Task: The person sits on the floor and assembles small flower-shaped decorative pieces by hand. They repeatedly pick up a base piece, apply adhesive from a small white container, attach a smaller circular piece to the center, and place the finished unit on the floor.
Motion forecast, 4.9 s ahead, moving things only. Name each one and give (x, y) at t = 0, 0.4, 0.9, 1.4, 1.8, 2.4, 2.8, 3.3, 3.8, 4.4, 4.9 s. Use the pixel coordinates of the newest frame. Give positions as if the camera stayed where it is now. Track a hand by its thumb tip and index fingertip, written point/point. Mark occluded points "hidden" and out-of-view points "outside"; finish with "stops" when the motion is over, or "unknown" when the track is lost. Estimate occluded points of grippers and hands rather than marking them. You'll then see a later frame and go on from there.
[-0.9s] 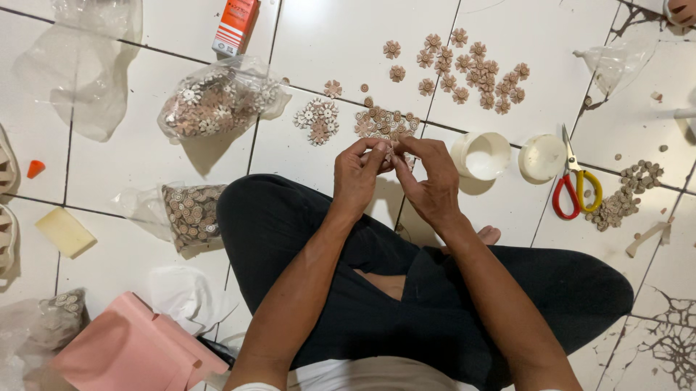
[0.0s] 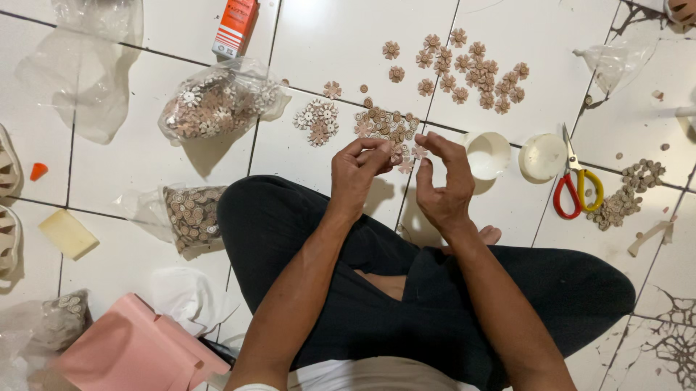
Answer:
pink flower-shaped piece: (395, 155) (395, 155) (396, 156) (407, 99) (406, 87) stops
pink flower-shaped piece: hidden hidden hidden hidden hidden hidden (361, 132) (392, 158) (391, 150) (396, 153) (398, 153)
left hand: (384, 147)/(390, 145) (384, 149)/(391, 147) (372, 142)/(394, 148) (382, 153)/(384, 143) (384, 153)/(385, 161) (318, 129)/(329, 141) (369, 140)/(369, 149) (398, 158)/(400, 150) (382, 146)/(387, 145) (386, 146)/(394, 147) (390, 149)/(397, 151)
right hand: (424, 159)/(430, 135) (415, 152)/(431, 126) (408, 147)/(422, 124) (413, 90)/(427, 60) (433, 104)/(444, 69) (345, 142)/(351, 108) (418, 146)/(430, 115) (440, 157)/(449, 133) (456, 162)/(467, 153) (416, 174)/(417, 158) (403, 173)/(401, 156)

